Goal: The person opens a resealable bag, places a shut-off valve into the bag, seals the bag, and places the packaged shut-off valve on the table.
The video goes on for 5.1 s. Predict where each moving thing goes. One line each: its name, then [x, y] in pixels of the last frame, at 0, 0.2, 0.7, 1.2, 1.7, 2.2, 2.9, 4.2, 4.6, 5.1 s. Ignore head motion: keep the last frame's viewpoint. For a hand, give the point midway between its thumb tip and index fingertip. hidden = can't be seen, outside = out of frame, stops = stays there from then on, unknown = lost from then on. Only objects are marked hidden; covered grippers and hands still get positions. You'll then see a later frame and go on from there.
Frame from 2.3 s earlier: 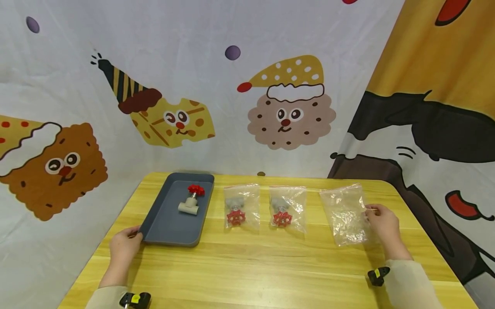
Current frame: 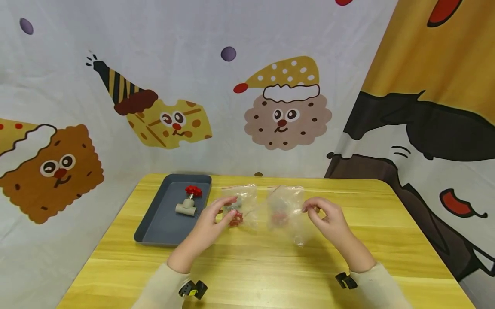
clear resealable plastic bag: [291, 213] [283, 220] [279, 228] [279, 228] [279, 233] [280, 234] [272, 225] [265, 226] stops
left hand: [238, 206] [249, 211] [254, 225] [257, 231] [261, 232] [262, 230] [246, 224] [243, 210] stops
right hand: [309, 209] [303, 211] [295, 213] [288, 207] [266, 222] [268, 223] [286, 221] [295, 236] [297, 229] [298, 228]

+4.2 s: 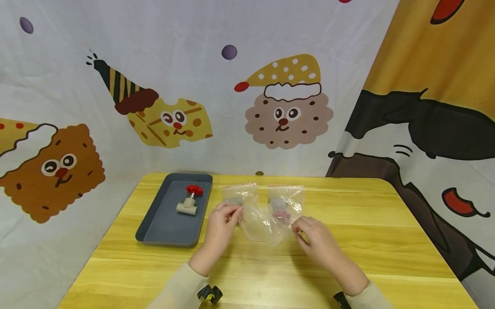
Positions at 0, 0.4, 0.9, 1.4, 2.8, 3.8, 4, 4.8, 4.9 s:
clear resealable plastic bag: [266, 225] [268, 225] [268, 224] [272, 216] [272, 215] [281, 208] stops
left hand: [244, 209] [244, 210] [243, 212] [251, 220] [267, 227] [184, 193] [182, 194] [188, 204] [189, 205]
right hand: [296, 235] [299, 229] [300, 228] [300, 226] [282, 222] [298, 218] stops

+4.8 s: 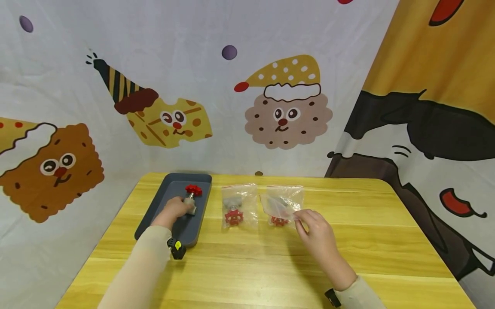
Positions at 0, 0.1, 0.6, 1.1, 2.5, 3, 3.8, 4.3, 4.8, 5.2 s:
clear resealable plastic bag: [280, 208] [280, 208] [281, 208] [281, 208] [279, 207] [277, 209] [282, 210] [285, 213] stops
gray shut-off valve with red handwheel: [189, 200] [190, 200] [191, 200] [188, 196] [221, 198] [231, 204] [247, 208] [249, 211] [253, 214] [252, 218]
left hand: [187, 203] [188, 205] [189, 205] [185, 199] [213, 198] [222, 204] [240, 210] [243, 210] [247, 213] [247, 216]
right hand: [296, 219] [296, 219] [296, 219] [297, 219] [293, 218] [291, 220] [288, 223] [286, 220] stops

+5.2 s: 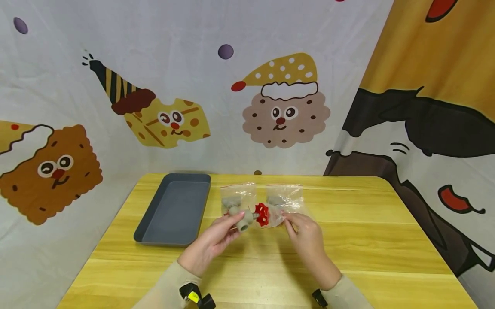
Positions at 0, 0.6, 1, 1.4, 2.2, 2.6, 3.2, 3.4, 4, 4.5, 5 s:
clear resealable plastic bag: [285, 215] [288, 218] [283, 219] [283, 220] [286, 217] [287, 217] [287, 217] [287, 216] [286, 226] stops
gray shut-off valve with red handwheel: [250, 217] [254, 224] [256, 220] [256, 219] [256, 217] [256, 217] [259, 214] [258, 213] [259, 221] [263, 227] [268, 229]
left hand: [246, 216] [250, 223] [251, 220] [252, 218] [251, 216] [251, 218] [253, 215] [252, 215] [253, 220] [257, 224] [259, 222]
right hand: [283, 219] [284, 219] [280, 221] [271, 229] [272, 229] [274, 225] [270, 226] [270, 225] [267, 228] [267, 226] [275, 218]

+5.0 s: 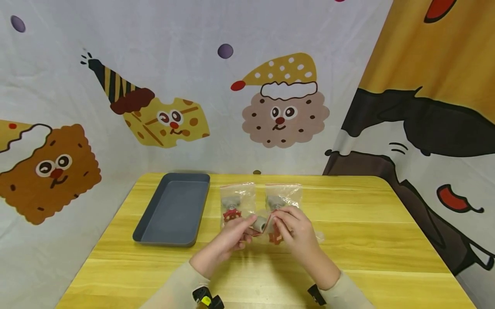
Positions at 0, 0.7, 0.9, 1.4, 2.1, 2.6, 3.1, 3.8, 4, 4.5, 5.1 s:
clear resealable plastic bag: [284, 229] [279, 226] [279, 227] [278, 226] [272, 231] [270, 233] [273, 230] [281, 232] stops
gray shut-off valve with red handwheel: [268, 228] [276, 226] [279, 229] [278, 234] [263, 238] [260, 239] [268, 237] [281, 240] stops
left hand: [258, 222] [259, 235] [260, 235] [256, 223] [252, 217] [252, 216] [252, 219] [255, 226] [256, 222] [274, 217] [277, 217]
right hand: [274, 218] [288, 209] [289, 208] [293, 206] [292, 212] [290, 215] [292, 210] [291, 214] [288, 214] [279, 217] [278, 215]

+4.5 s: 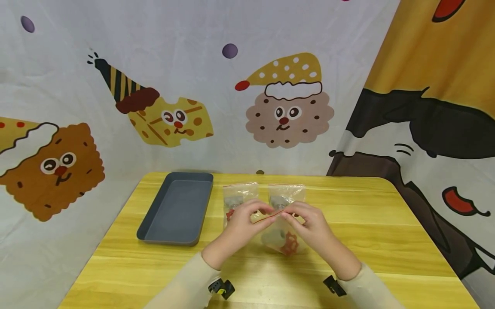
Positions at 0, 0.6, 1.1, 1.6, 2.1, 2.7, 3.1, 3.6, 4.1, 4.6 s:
left hand: [278, 217] [280, 217] [281, 217] [278, 217] [274, 219] [271, 220] [269, 222] [265, 225] [262, 227] [257, 228]
right hand: [282, 217] [282, 215] [282, 215] [283, 212] [285, 211] [286, 211] [287, 211] [290, 211] stops

